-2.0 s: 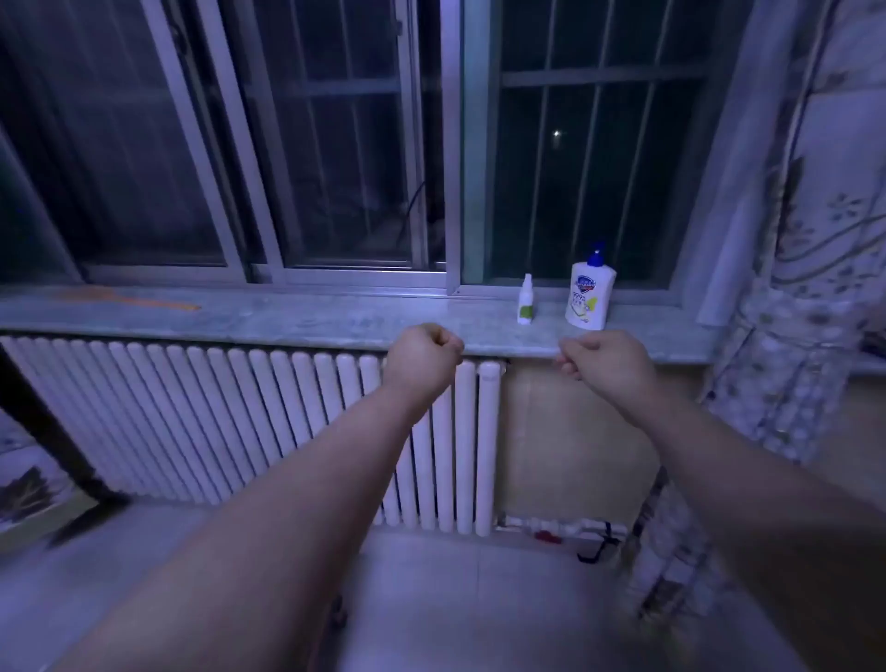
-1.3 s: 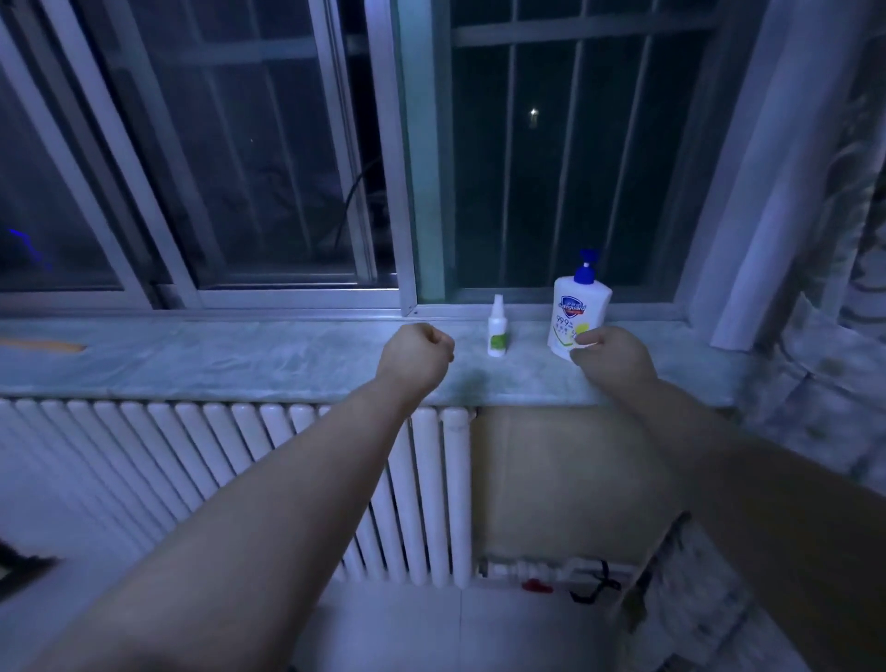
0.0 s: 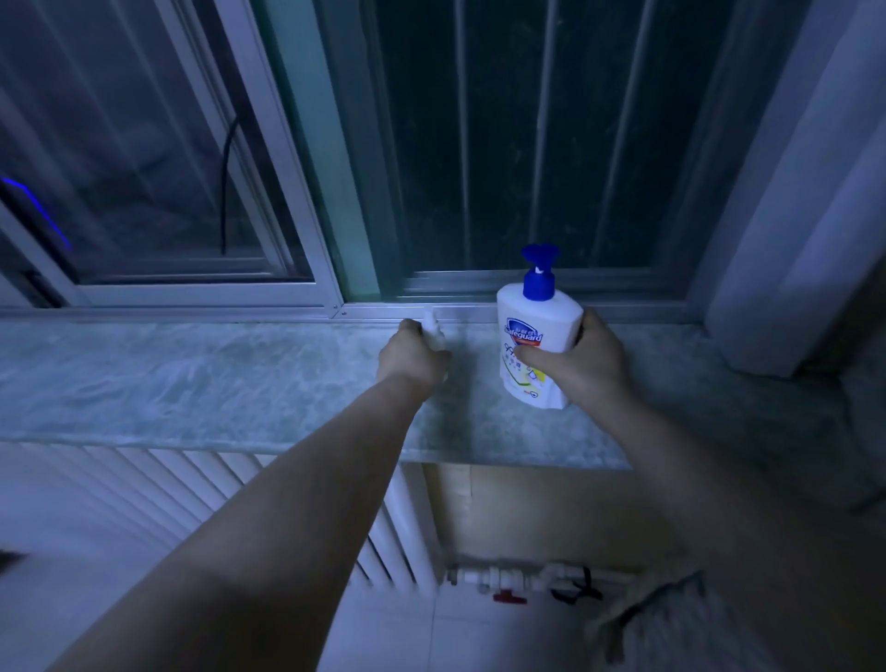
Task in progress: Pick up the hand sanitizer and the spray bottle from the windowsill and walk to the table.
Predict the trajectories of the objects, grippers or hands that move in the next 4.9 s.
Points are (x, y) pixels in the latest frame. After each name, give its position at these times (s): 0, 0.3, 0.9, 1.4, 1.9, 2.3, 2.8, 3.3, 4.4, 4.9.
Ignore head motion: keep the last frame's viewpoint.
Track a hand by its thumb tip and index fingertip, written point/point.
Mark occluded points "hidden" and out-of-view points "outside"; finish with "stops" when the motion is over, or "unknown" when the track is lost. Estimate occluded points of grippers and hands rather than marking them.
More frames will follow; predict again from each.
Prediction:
white hand sanitizer bottle with blue pump: (537, 339) (497, 337) (179, 488) outside hidden hidden hidden hidden hidden hidden
small white spray bottle with green label: (438, 346) (408, 353) (23, 598) hidden hidden hidden hidden hidden hidden hidden
white spray nozzle cap with tube: (431, 324) (388, 324) outside hidden hidden hidden hidden hidden hidden hidden
left hand: (443, 347)/(424, 337) (397, 320)/(386, 337) outside unknown
right hand: (517, 354)/(547, 322) (477, 349)/(504, 319) (139, 520)/(188, 463) outside unknown

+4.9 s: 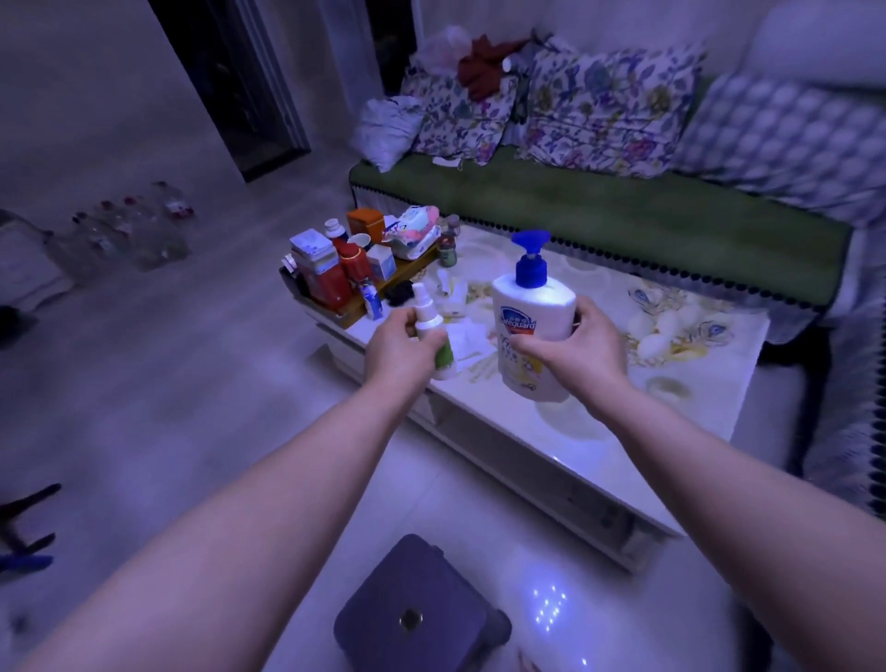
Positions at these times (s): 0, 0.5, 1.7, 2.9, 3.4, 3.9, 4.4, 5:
white hand sanitizer bottle with blue pump: (533, 328) (541, 352) (615, 352) (608, 311) (610, 356) (603, 376) (606, 365) (606, 365)
small white spray bottle with green label: (435, 338) (446, 336) (507, 320) (557, 281) (572, 342) (559, 363) stops
white spray nozzle cap with tube: (422, 298) (441, 291) (503, 275) (561, 261) (574, 325) (560, 345) (567, 345) (571, 351)
left hand: (444, 329)/(433, 316) (453, 317)/(448, 310) (517, 303)/(508, 290) (562, 275)/(558, 272) (578, 333)/(572, 333) (564, 353)/(557, 347) (569, 351)/(563, 348) (573, 361)/(568, 346)
right hand: (513, 337)/(546, 314) (514, 349)/(562, 332) (592, 357)/(636, 338) (589, 312)/(622, 307) (594, 357)/(621, 352) (588, 380)/(614, 373) (593, 368)/(617, 361) (588, 392)/(632, 384)

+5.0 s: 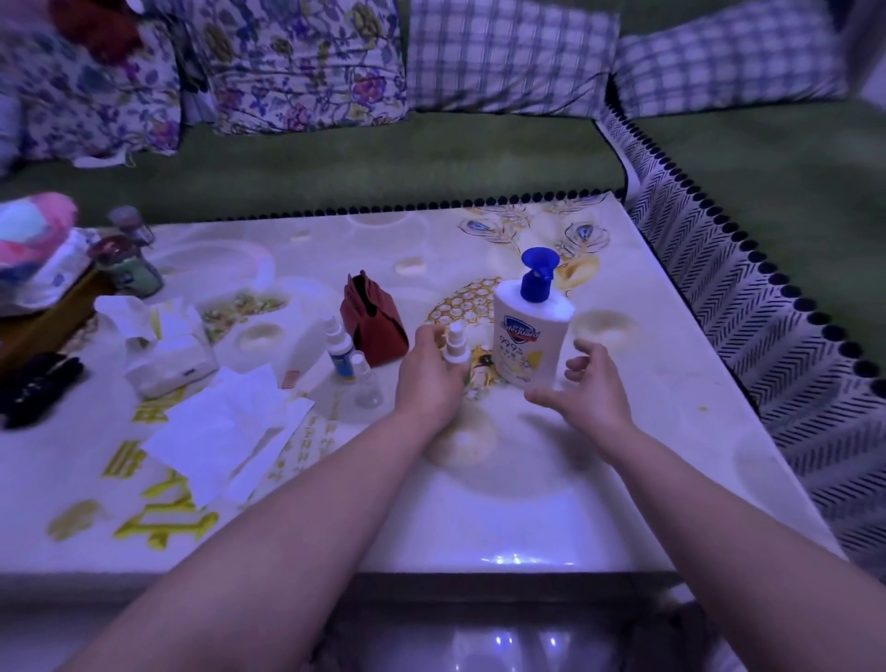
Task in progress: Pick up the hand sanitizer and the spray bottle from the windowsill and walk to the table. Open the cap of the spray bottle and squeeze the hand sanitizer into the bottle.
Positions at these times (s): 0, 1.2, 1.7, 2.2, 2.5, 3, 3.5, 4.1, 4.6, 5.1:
small white spray bottle with green label: (458, 363) (468, 383) (504, 452) (511, 456) (512, 453) (513, 458) (523, 454) (538, 442) (462, 442) (452, 442)
white spray nozzle cap with tube: (455, 335) (464, 348) (475, 415) (476, 436) (474, 440) (478, 447) (484, 445) (421, 422) hidden hidden
left hand: (470, 352)/(446, 330) (453, 333)/(463, 321) (465, 406)/(477, 393) (481, 430)/(474, 431) (485, 446)/(481, 420) (484, 435)/(466, 438) (483, 430)/(470, 436) (427, 416)/(426, 416) (288, 440)/(274, 428) (262, 462)/(247, 459)
right hand: (525, 394)/(576, 343) (547, 445)/(520, 419) (487, 460)/(498, 415) (493, 467)/(491, 435) (501, 461)/(498, 420) (504, 464)/(499, 423) (516, 460)/(512, 425) (537, 446)/(535, 421) (446, 456)/(455, 425) (440, 460)/(445, 429)

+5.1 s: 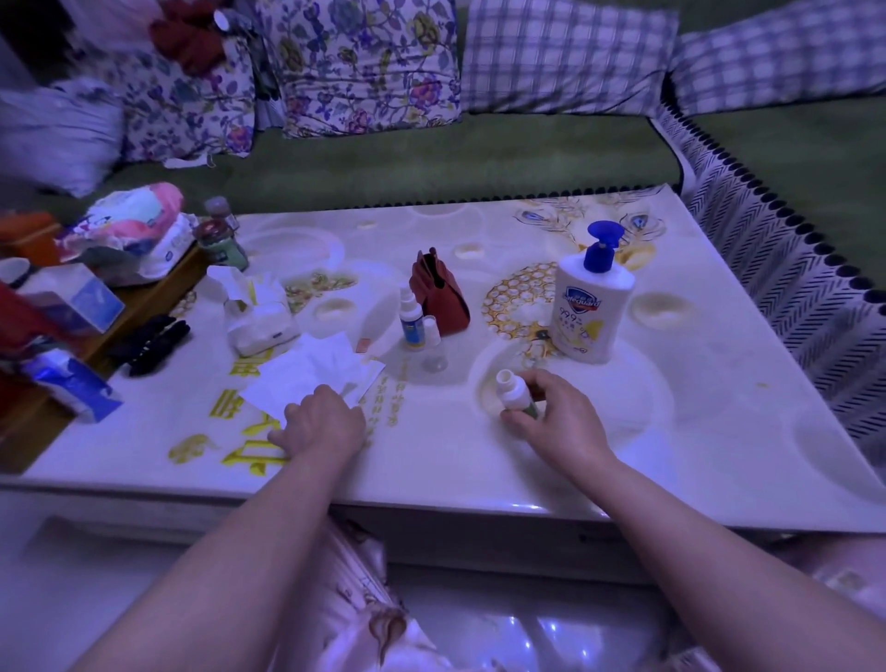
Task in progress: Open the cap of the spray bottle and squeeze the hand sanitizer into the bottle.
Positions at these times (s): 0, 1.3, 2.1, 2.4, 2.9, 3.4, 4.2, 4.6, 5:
white hand sanitizer bottle with blue pump: (590, 303) (590, 303) (560, 333) stops
small white spray bottle with green label: (516, 396) (631, 323) (619, 318) (603, 323) (605, 312) (602, 310) (599, 315) stops
left hand: (344, 409)/(330, 407) (573, 253)/(603, 196) (569, 258)/(592, 243) (560, 272)/(580, 239) (539, 302)/(578, 245) (536, 310)/(575, 251) (547, 313)/(577, 241) (576, 342)/(583, 242) (582, 364)/(583, 242)
right hand: (505, 411)/(510, 385) (619, 336)/(628, 315) (604, 327)/(615, 305) (587, 340)/(605, 314) (589, 324)/(605, 297) (587, 323)/(603, 298) (583, 331)/(600, 307) stops

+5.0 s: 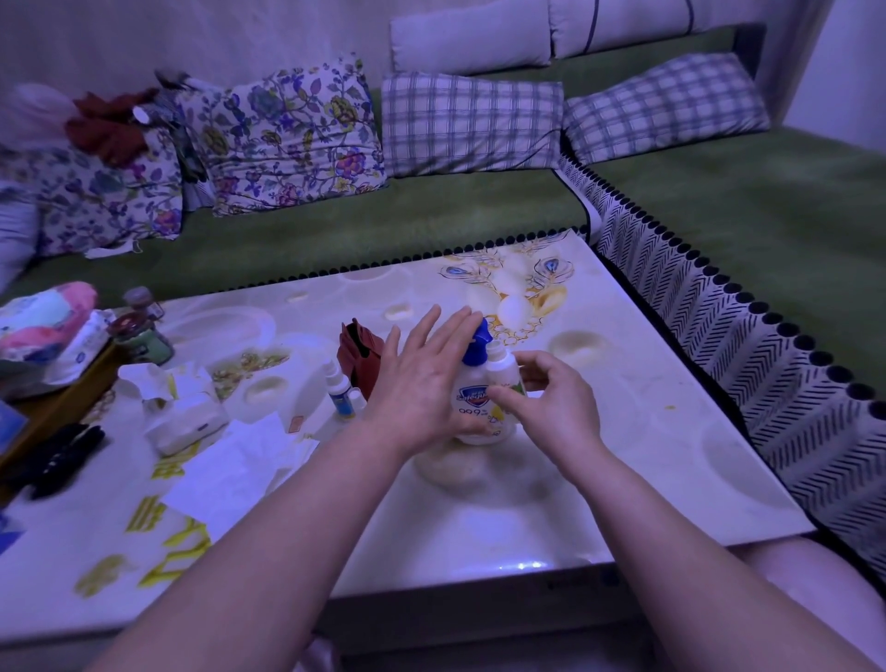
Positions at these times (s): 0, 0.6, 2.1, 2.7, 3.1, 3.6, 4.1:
left hand: (495, 420)/(476, 307) (494, 414)/(478, 311) (461, 334)/(476, 301) (453, 343)/(478, 313) (448, 355)/(476, 320) (450, 354)/(475, 324) (455, 350)/(475, 316)

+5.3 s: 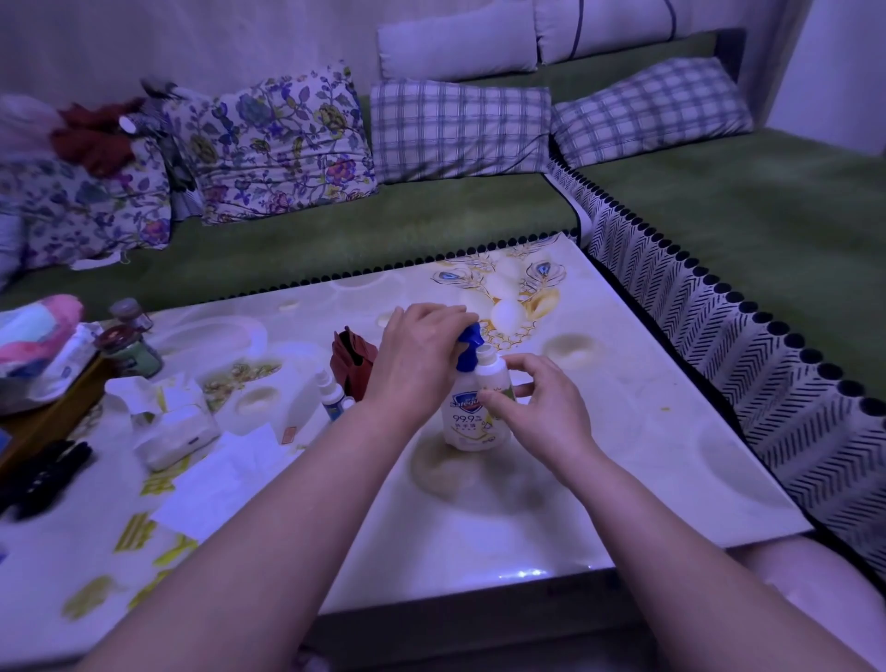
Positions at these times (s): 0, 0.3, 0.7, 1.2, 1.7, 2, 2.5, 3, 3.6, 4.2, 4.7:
small white spray bottle with green label: (493, 376) (493, 373) (491, 374) (490, 378) (490, 374) (489, 374) (487, 377) (481, 378) stops
left hand: (455, 344)/(468, 320) (442, 359)/(464, 324) (441, 357)/(466, 319) (442, 360)/(466, 327) (441, 368)/(468, 319) (454, 352)/(472, 313) (447, 344)/(460, 325) (435, 360)/(456, 321) (413, 382)/(451, 322) (420, 372)/(456, 316) (428, 381)/(455, 311)
right hand: (481, 392)/(492, 364) (479, 390)/(492, 360) (479, 390)/(490, 360) (476, 396)/(490, 361) (477, 392)/(490, 359) (476, 392)/(489, 361) (473, 391)/(488, 364) (467, 392)/(479, 364) stops

